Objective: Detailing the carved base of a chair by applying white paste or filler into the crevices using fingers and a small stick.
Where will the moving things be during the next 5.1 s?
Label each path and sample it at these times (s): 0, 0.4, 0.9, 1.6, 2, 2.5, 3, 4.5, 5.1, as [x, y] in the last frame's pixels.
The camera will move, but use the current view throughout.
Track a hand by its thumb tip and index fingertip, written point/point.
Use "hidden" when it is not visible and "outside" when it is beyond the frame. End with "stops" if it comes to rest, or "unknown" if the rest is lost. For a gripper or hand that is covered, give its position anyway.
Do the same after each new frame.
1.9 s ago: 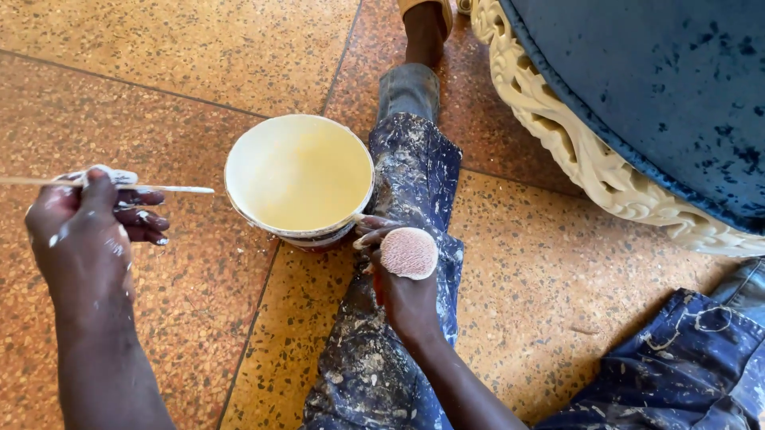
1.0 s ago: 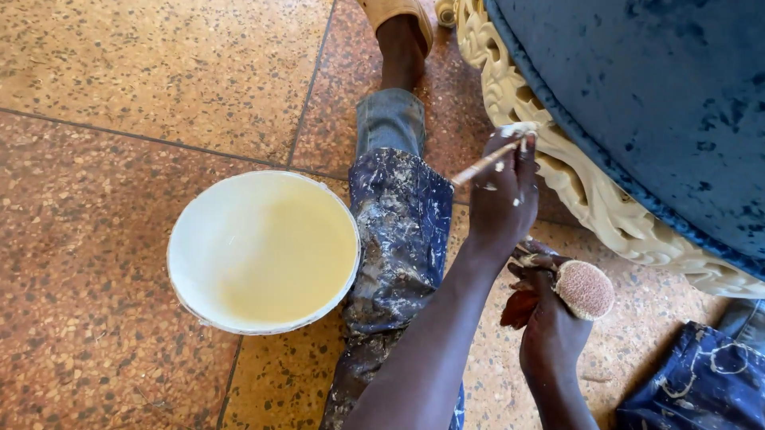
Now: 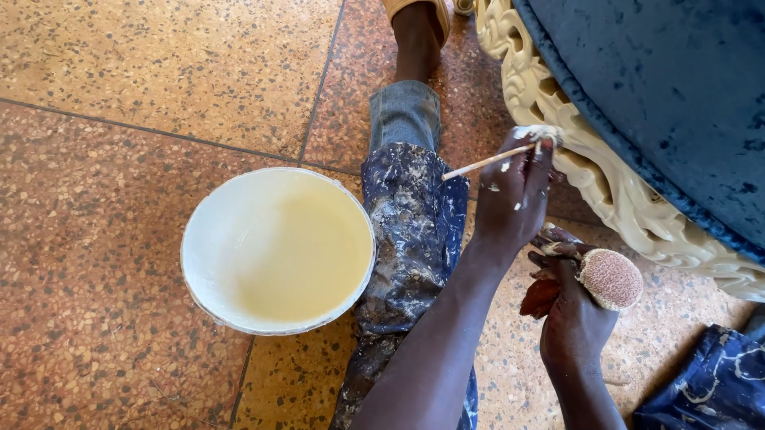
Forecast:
thin wooden stick: [508, 154] [506, 162] [500, 160] [486, 167] [557, 216] [174, 238] [252, 186] [379, 255] [645, 320]
pink round pad with red-brown scrap: [608, 281] [606, 278] [609, 283] [625, 298] [643, 313] [536, 330] [433, 362] [596, 375] [756, 411]
left hand: [550, 146]/[557, 148] [538, 151]/[542, 139] [521, 153]/[535, 148] [519, 166]/[533, 168] [588, 210]/[593, 207] [260, 231]/[278, 253] [283, 220]/[277, 225] [407, 252]/[419, 241] [678, 296]/[693, 281]
right hand: [557, 262]/[559, 248] [557, 260]/[559, 247] [557, 263]/[557, 250] [577, 274]/[577, 260] [595, 287]/[596, 273] [485, 312]/[481, 301] [379, 374]/[375, 347] [534, 349]/[524, 371] [690, 361]/[693, 358]

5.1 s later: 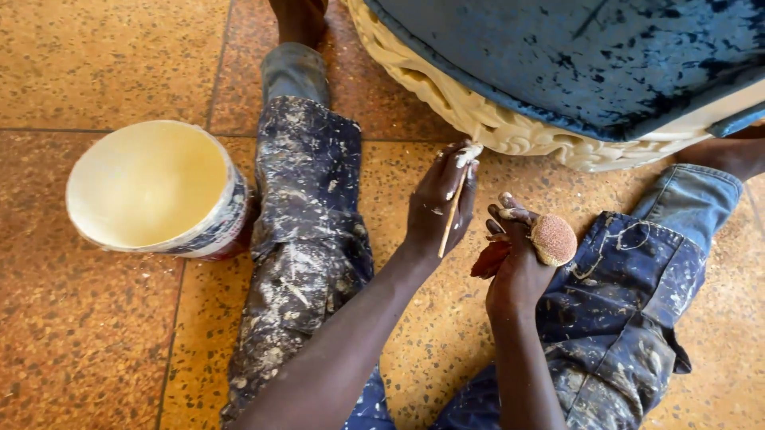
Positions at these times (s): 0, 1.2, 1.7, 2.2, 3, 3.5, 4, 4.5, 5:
thin wooden stick: [459, 191] [451, 187] [440, 190] [456, 209] [459, 210] [444, 202] [111, 157] [4, 202] [81, 203]
pink round pad with red-brown scrap: [551, 241] [545, 241] [539, 235] [536, 238] [545, 241] [547, 244] [335, 238] [247, 254] [429, 244]
left hand: [477, 164]/[482, 149] [471, 166]/[469, 155] [457, 170]/[457, 156] [473, 185]/[482, 174] [478, 188]/[485, 177] [464, 194]/[470, 187] [155, 175]/[163, 189] [15, 193]/[44, 197] [75, 198]/[97, 196]
right hand: [501, 216]/[505, 214] [499, 221]/[505, 220] [491, 215]/[498, 214] [496, 216]/[497, 209] [497, 220]/[504, 217] [501, 222]/[503, 222] [298, 243]/[286, 236] [215, 268]/[208, 248] [379, 234]/[377, 234]

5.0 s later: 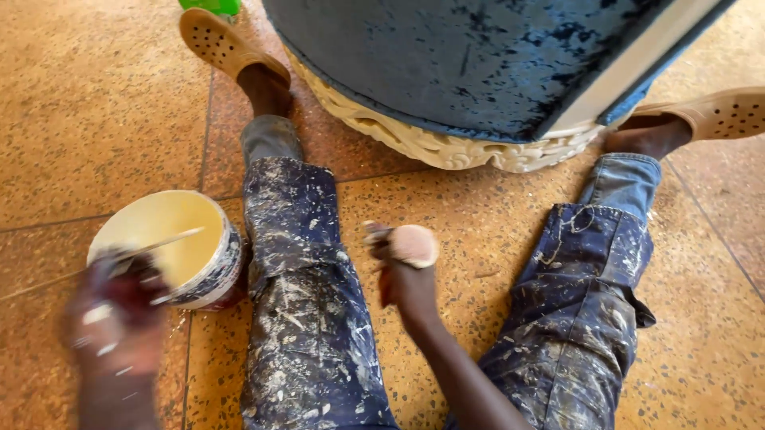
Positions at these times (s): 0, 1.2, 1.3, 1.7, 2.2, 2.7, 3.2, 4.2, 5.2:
thin wooden stick: [105, 263] [501, 202] [509, 203] [490, 204] [507, 209] [504, 212] [509, 209] [503, 212] [445, 226]
pink round pad with red-brown scrap: [411, 247] [543, 233] [544, 233] [557, 235] [555, 232] [557, 239] [556, 242] [560, 242] [537, 244]
left hand: [100, 259]/[118, 255] [500, 199]/[497, 171] [499, 197]/[501, 173] [496, 190]/[504, 173] [506, 192]/[510, 172] [495, 193]/[503, 171] [497, 195]/[499, 171] [506, 198]/[512, 171] [440, 212]/[454, 209]
right hand: [366, 246]/[365, 247] [495, 221]/[495, 213] [498, 223]/[498, 214] [522, 219]/[526, 212] [516, 219]/[523, 209] [522, 221]/[524, 215] [522, 231]/[521, 227] [524, 223]/[528, 215] [497, 228]/[495, 224]

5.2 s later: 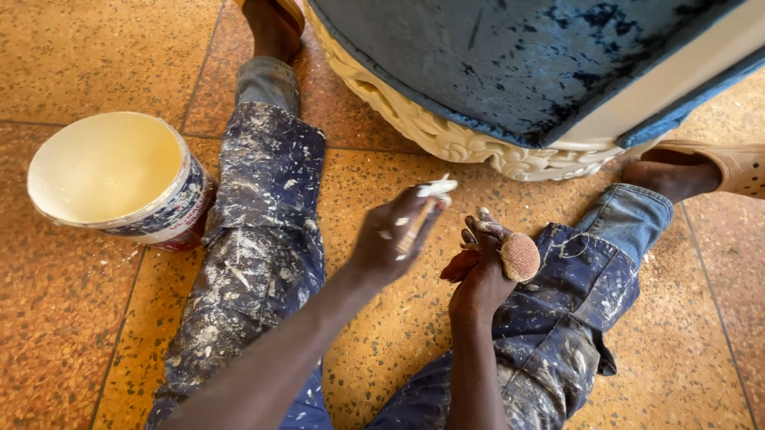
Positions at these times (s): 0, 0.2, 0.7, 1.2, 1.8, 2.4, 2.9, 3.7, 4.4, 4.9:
thin wooden stick: [423, 215] [199, 171] [108, 154] [70, 136] outside [70, 162] [320, 150] [367, 161] [373, 159] [379, 162]
pink round pad with red-brown scrap: [518, 258] [440, 244] [252, 205] [271, 208] [267, 212] [356, 221] [445, 228] [422, 204] [430, 196] [430, 199]
left hand: [420, 198]/[438, 200] [262, 182]/[265, 198] [138, 167]/[148, 181] [103, 157]/[115, 168] [39, 183]/[39, 176] [51, 159]/[79, 151] [331, 139]/[352, 140] [381, 134]/[387, 120] [389, 140]/[394, 130] [392, 141]/[397, 132]
right hand: [479, 231]/[479, 226] [408, 223]/[393, 237] [208, 201]/[204, 219] [235, 209]/[238, 200] [230, 214]/[231, 204] [318, 208]/[316, 204] [399, 208]/[408, 208] [394, 192]/[390, 199] [402, 180]/[398, 187] [400, 183]/[400, 187]

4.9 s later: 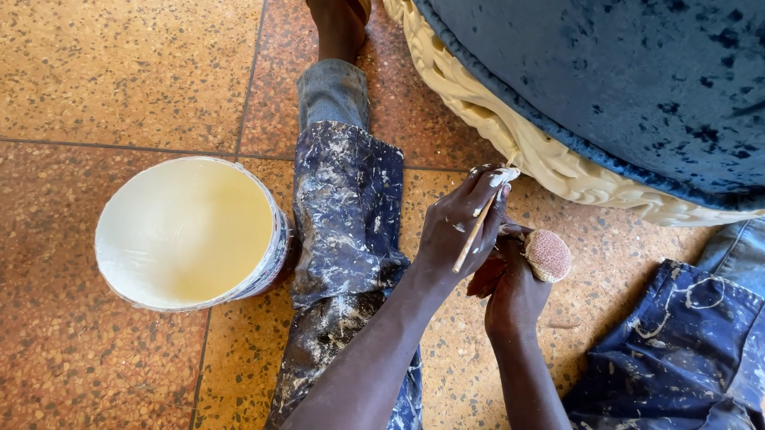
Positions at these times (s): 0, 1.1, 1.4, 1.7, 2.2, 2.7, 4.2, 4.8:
thin wooden stick: [484, 213] [480, 213] [464, 213] [462, 216] [424, 168] [421, 148] outside [403, 144]
pink round pad with red-brown scrap: [546, 257] [544, 258] [543, 259] [543, 259] [537, 258] [527, 259] [357, 295] [555, 271]
left hand: [504, 189]/[510, 175] [500, 189]/[504, 177] [489, 184]/[496, 169] [488, 180]/[495, 173] [451, 152]/[460, 145] [454, 137]/[463, 131] outside/[21, 269] [427, 137]/[447, 153]
right hand: [504, 234]/[503, 238] [498, 237]/[504, 239] [498, 236]/[504, 239] [499, 235]/[501, 245] [486, 235]/[498, 231] [476, 236]/[486, 232] [312, 300]/[313, 287] [506, 253]/[509, 235]

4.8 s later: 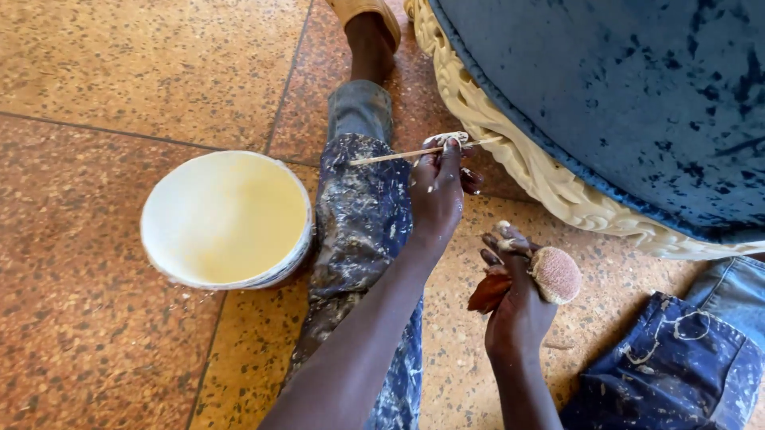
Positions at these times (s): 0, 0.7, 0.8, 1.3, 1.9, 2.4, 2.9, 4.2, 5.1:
thin wooden stick: [427, 150] [434, 147] [429, 146] [441, 160] [441, 160] [428, 159] [434, 156] [453, 188] [478, 202]
pink round pad with red-brown scrap: [553, 276] [528, 268] [527, 268] [524, 265] [524, 263] [523, 256] [518, 258] [530, 260] [537, 265]
left hand: [450, 146]/[465, 163] [468, 144]/[476, 148] [464, 144]/[469, 150] [466, 150]/[467, 148] [463, 149]/[466, 139] [456, 150]/[460, 156] [474, 149]/[479, 160] [486, 175]/[490, 168] [504, 193]/[508, 188]
right hand: [511, 256]/[514, 241] [494, 252]/[495, 242] [491, 252]/[494, 240] [488, 250]/[493, 238] [488, 246]/[491, 233] [484, 241]/[488, 230] [483, 242]/[484, 232] [496, 241]/[498, 233] [507, 243]/[503, 238]

